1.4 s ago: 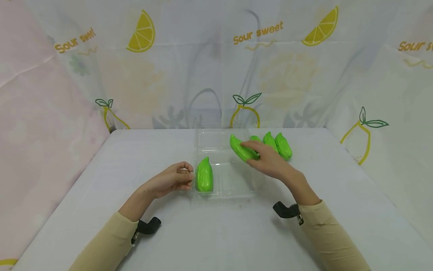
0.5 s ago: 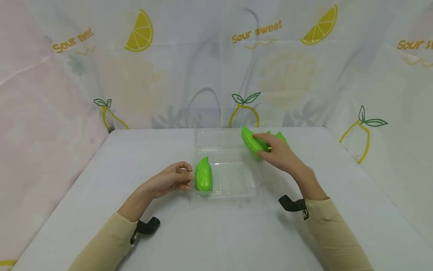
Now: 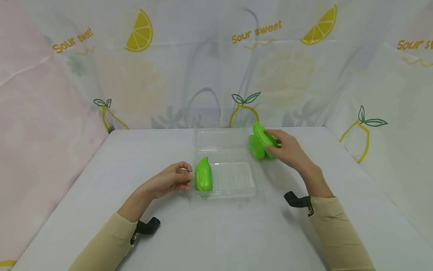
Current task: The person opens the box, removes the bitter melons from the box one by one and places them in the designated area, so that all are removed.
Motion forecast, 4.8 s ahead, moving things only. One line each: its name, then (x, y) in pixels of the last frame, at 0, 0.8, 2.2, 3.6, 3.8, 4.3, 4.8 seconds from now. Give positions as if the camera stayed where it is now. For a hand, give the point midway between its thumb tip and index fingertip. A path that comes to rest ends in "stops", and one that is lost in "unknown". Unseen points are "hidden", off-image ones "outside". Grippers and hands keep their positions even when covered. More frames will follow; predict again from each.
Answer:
green bitter melon: (264, 139) (277, 134) (294, 137) (294, 144) stops
right hand: (263, 139) (275, 135) (294, 138) (293, 144) (293, 144) (293, 143) (293, 137)

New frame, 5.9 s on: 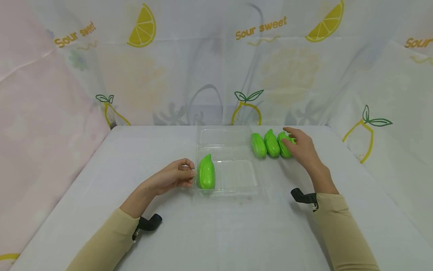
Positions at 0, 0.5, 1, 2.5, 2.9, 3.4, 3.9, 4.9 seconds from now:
right hand: (281, 134) (268, 135) (254, 140) (220, 162) (212, 166) (205, 171) (201, 176) (204, 175)

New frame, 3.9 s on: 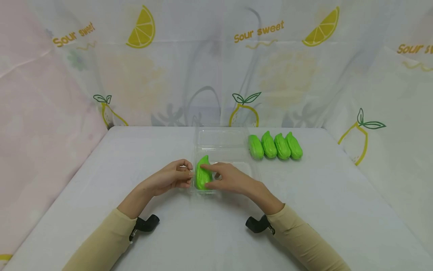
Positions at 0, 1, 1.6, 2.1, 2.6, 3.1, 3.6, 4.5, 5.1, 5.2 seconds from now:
green bitter melon: (203, 173) (207, 171) (212, 167) (217, 161) (224, 153) (239, 143) (254, 136) (276, 130) (288, 129) (291, 130)
right hand: (198, 177) (202, 176) (207, 171) (212, 166) (220, 158) (235, 146) (251, 137) (273, 132) (286, 131) (288, 131)

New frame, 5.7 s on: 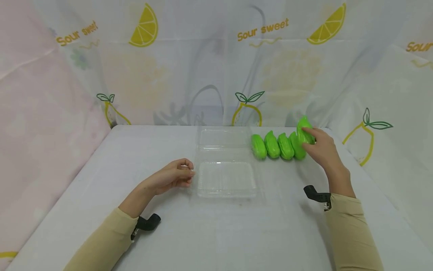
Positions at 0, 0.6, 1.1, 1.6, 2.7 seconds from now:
green bitter melon: (305, 133) (311, 138) (312, 142) (311, 147) hidden
right hand: (301, 136) (309, 140) (310, 146) (310, 149) unknown

